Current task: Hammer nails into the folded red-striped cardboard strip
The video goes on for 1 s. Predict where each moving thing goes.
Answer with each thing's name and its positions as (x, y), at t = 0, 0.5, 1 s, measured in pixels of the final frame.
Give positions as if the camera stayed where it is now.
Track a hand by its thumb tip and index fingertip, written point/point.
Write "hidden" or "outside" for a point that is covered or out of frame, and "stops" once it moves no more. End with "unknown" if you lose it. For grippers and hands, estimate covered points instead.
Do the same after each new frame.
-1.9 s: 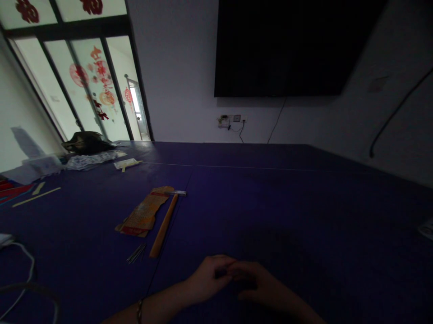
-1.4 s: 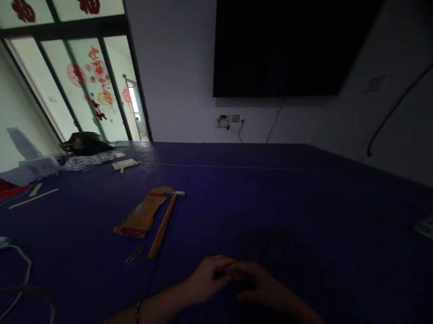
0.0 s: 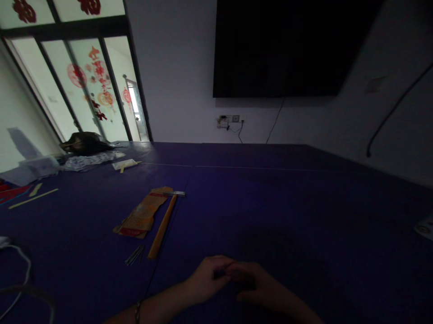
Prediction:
left hand: (232, 281)/(243, 275) (232, 281)/(243, 274) (234, 271)/(242, 273)
right hand: (239, 304)/(226, 276) (239, 303)/(227, 274) (236, 296)/(230, 284)

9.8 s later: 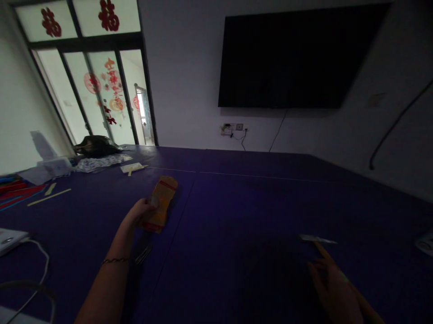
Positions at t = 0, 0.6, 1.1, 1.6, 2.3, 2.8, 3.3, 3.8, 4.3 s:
red-striped cardboard strip: hidden (222, 232) (232, 239) (228, 233) (229, 237) (224, 234) (226, 242) stops
right hand: (308, 266)/(311, 264) (241, 250)/(238, 241) (257, 254)/(252, 242) (258, 236)/(258, 232) (259, 237)/(257, 235) (257, 240)/(256, 233) (256, 247)/(257, 242) (251, 247)/(253, 240) (253, 243)/(254, 235)

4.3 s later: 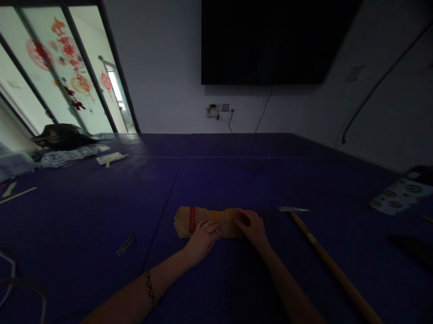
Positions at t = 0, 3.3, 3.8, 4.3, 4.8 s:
bunch of metal nails: (126, 245) hidden (159, 247) hidden hidden
right hand: (238, 219)/(238, 212) (248, 213)/(244, 217) stops

